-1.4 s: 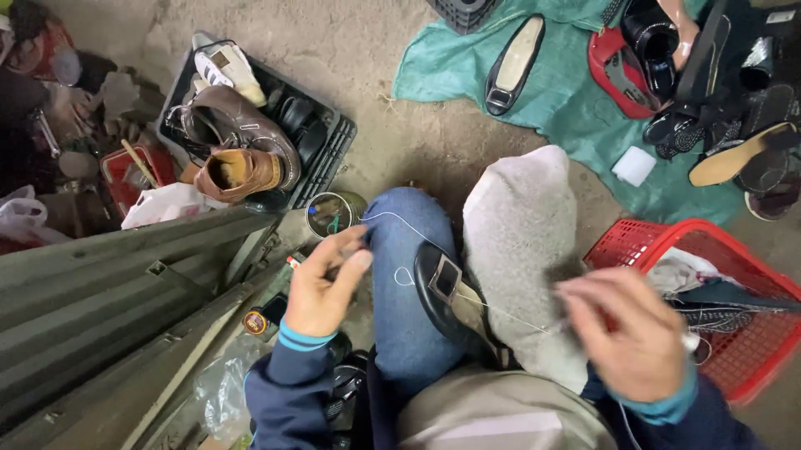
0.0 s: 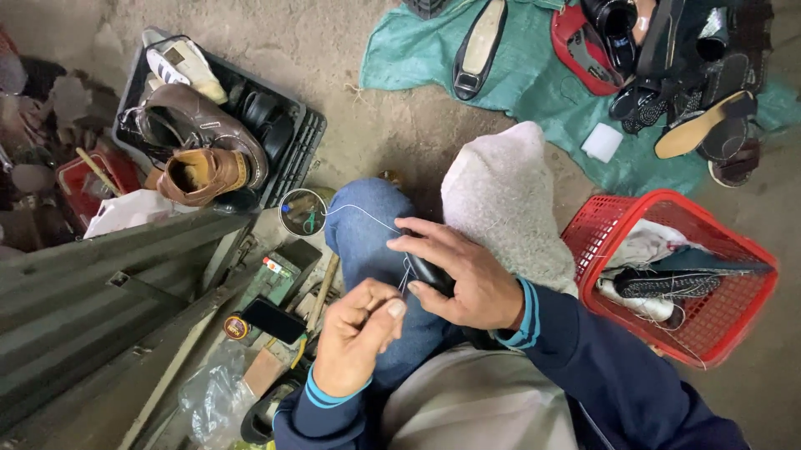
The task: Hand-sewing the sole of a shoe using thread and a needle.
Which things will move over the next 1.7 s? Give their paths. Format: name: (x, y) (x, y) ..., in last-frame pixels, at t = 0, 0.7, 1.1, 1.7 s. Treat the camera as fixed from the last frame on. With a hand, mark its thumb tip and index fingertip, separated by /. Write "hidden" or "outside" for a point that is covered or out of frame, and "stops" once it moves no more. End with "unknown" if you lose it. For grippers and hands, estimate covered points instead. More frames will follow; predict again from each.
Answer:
black leather shoe with buckle: (434, 275) (434, 272) (449, 287) (458, 290)
white sewing thread: (390, 230) (382, 227) (397, 249) (416, 240)
wooden-handled sewing awl needle: (390, 300) (343, 301) (360, 266) (386, 246)
left hand: (395, 306)/(401, 311) (345, 297)/(336, 321) (394, 272)/(382, 233) (415, 250)/(410, 225)
right hand: (418, 290)/(394, 244) (416, 290)/(403, 232) (490, 321)/(480, 280) (579, 317)/(580, 282)

